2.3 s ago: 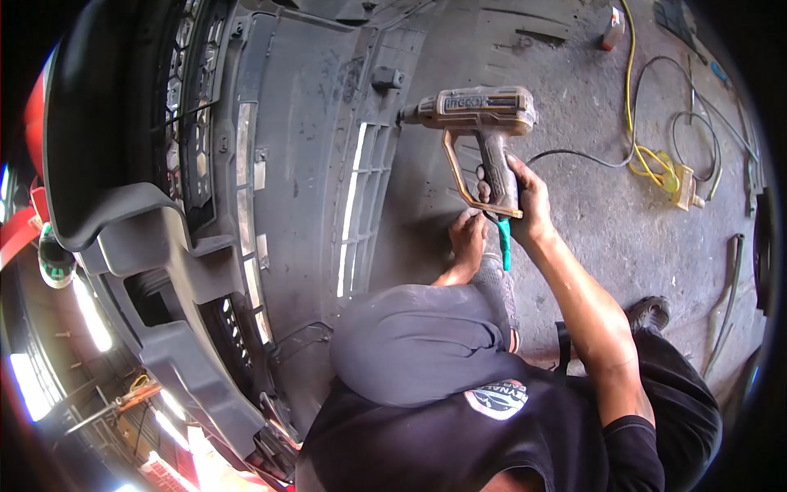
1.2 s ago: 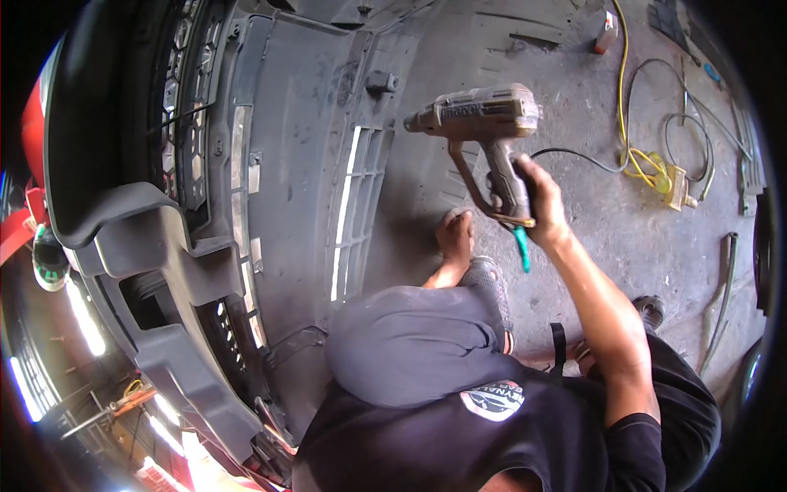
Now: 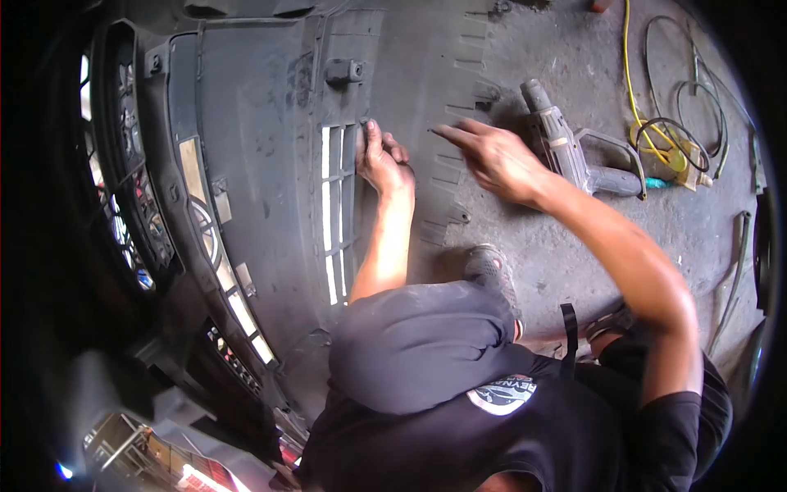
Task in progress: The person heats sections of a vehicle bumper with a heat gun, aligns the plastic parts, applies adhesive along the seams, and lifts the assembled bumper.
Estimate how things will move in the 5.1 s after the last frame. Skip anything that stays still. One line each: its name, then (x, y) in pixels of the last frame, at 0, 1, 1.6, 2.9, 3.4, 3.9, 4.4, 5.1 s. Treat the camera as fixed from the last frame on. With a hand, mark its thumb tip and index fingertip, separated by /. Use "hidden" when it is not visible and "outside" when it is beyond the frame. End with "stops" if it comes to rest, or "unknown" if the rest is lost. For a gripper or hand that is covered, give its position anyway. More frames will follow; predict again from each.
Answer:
left hand: (369, 122)/(376, 132) (362, 122)/(372, 116) (362, 120)/(379, 132) (359, 124)/(376, 129) (362, 124)/(374, 137) (362, 121)/(374, 137) (362, 123)/(377, 121) (362, 129)/(376, 135)
right hand: (473, 159)/(444, 124) (386, 142)/(372, 117) (369, 109)/(374, 113) (367, 110)/(374, 117) (369, 111)/(375, 123) (371, 107)/(371, 108) (371, 105)/(374, 111) (375, 110)/(378, 117)

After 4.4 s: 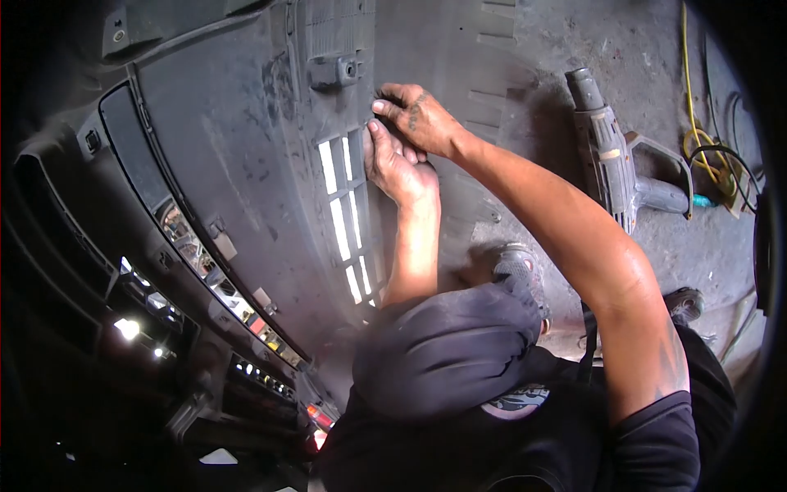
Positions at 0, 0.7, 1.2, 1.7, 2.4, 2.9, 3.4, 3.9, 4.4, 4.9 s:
left hand: (368, 124)/(386, 119) (369, 131)/(387, 136) (380, 140)/(382, 117) (366, 142)/(389, 115) (365, 139)/(391, 136) (374, 140)/(391, 140) (357, 138)/(388, 141) (366, 138)/(387, 136) (371, 140)/(387, 133) (363, 134)/(390, 152)
right hand: (377, 99)/(381, 102) (383, 105)/(388, 109) (385, 122)/(387, 113) (385, 134)/(379, 117) (392, 132)/(384, 120) (391, 131)/(384, 120) (390, 129)/(386, 117) (390, 125)/(382, 116) (386, 118)/(388, 113) (415, 120)/(415, 111)

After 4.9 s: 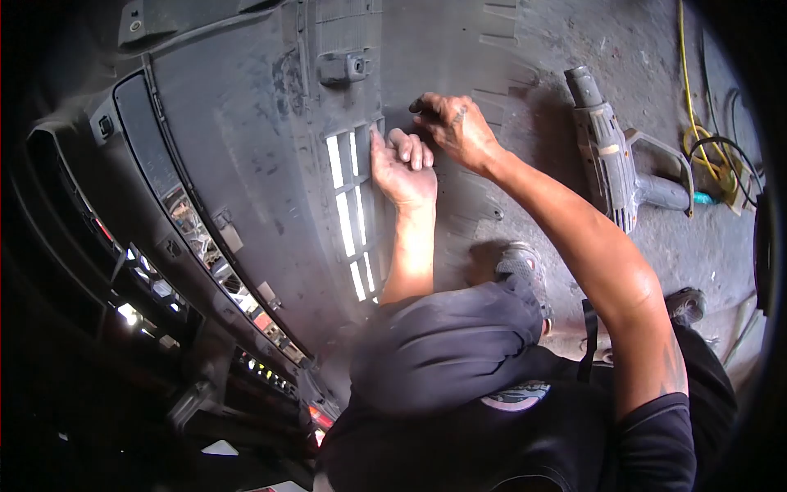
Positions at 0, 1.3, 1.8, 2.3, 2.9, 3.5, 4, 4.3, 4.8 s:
left hand: (369, 131)/(395, 149) (387, 133)/(381, 116) (373, 124)/(391, 111) (378, 128)/(391, 112) (384, 140)/(382, 116) (385, 141)/(384, 114) (395, 135)/(381, 114) (386, 125)/(385, 108) (385, 133)/(396, 111)
right hand: (420, 119)/(420, 110) (380, 105)/(381, 88) (407, 130)/(389, 107) (402, 140)/(384, 116) (406, 146)/(383, 107) (407, 154)/(382, 118) (481, 175)/(454, 142) (424, 143)/(404, 106) (405, 148)/(388, 103)

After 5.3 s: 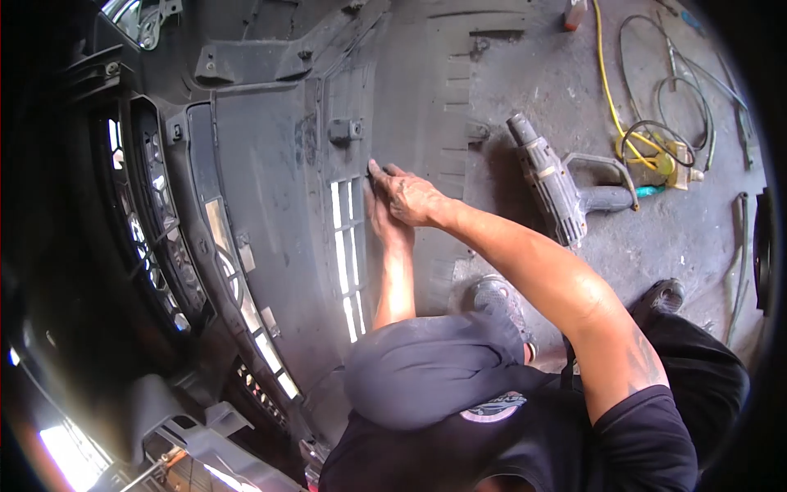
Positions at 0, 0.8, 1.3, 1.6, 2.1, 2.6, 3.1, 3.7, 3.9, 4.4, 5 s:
dark gray car bumper: (289, 234) (289, 234) (289, 234) (282, 258) (290, 249) (329, 233) (310, 250) (321, 243) stops
left hand: (382, 186)/(374, 168) outside/(320, 487) (218, 407)/(178, 396) (168, 355)/(149, 340) (161, 288)/(152, 278) (207, 233)/(199, 226) (235, 211)/(222, 200) (371, 191)/(351, 172) stops
right hand: (384, 203)/(374, 164) (590, 186)/(576, 146) (481, 220)/(481, 185) (438, 193)/(452, 179) (406, 220)/(406, 217) (380, 237)/(388, 219) (346, 240)/(374, 211) (367, 248)/(399, 185) (372, 252)/(397, 188) (393, 248)/(395, 186) (399, 245)/(398, 197)

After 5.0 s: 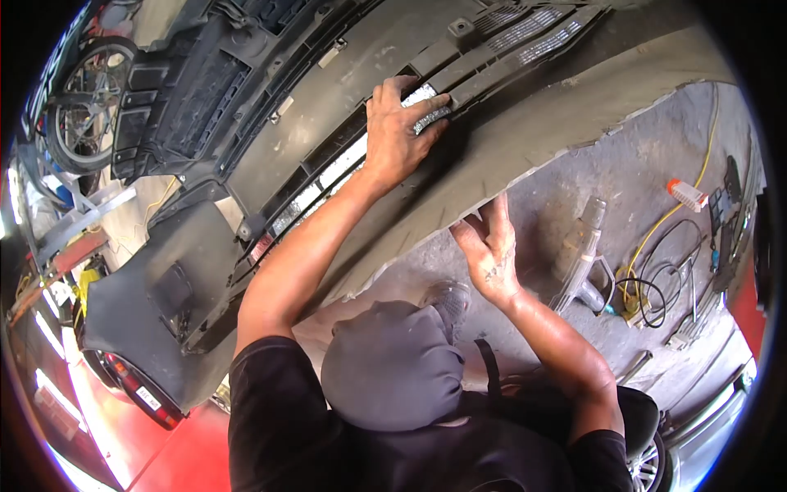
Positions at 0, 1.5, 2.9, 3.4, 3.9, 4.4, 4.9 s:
dark gray car bumper: (320, 135) (328, 119) (337, 105) (366, 66) (344, 94) stops
orange and white glue box: (687, 194) (687, 194) (687, 194) (687, 194) (680, 193) (676, 227) (660, 243)
left hand: (441, 126)/(447, 98) (456, 112)/(458, 100) (442, 127)/(443, 89) (432, 119)/(435, 84) (594, 351)/(630, 340) (652, 229)/(676, 212) (640, 234)/(662, 228)
right hand: (453, 224)/(484, 171) (457, 227)/(477, 177) (614, 239)/(618, 214) (668, 260)/(677, 255) (679, 200)/(682, 201) (686, 276)/(690, 260) (678, 274)/(675, 258)

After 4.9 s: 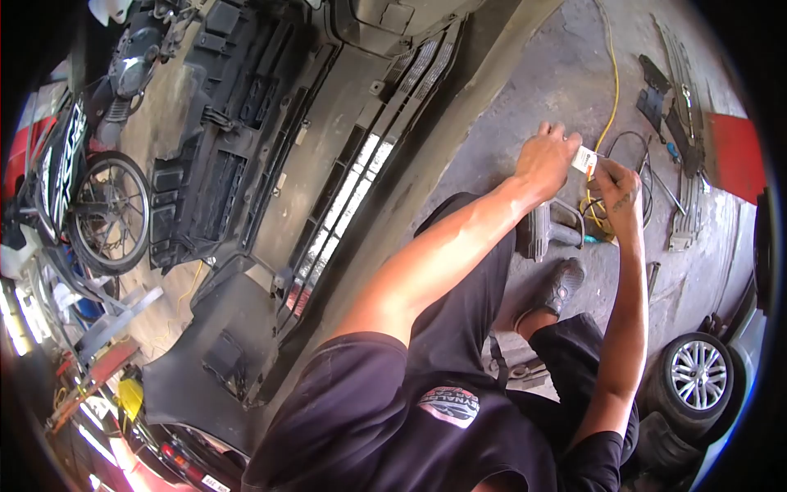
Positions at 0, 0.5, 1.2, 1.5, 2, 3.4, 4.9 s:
dark gray car bumper: (317, 166) (317, 166) (317, 166) (317, 166) (317, 166) (317, 166) (305, 193)
orange and white glue box: (584, 160) (576, 161) (531, 126) (512, 127) stops
small white glue bottle: hidden hidden (595, 149) (582, 144) (581, 154) (492, 130) (422, 124)
left hand: (555, 162)/(569, 148) (552, 156)/(563, 151) (512, 135)/(509, 109) (577, 162)/(584, 130) (571, 165)/(578, 148) (409, 136)/(403, 116) (393, 152)/(392, 140)
right hand: (596, 170)/(592, 161) (584, 172)/(583, 164) (623, 162)/(623, 156) (606, 155)/(608, 148) (598, 160)/(598, 154) (495, 149)/(498, 114) (432, 127)/(423, 117)

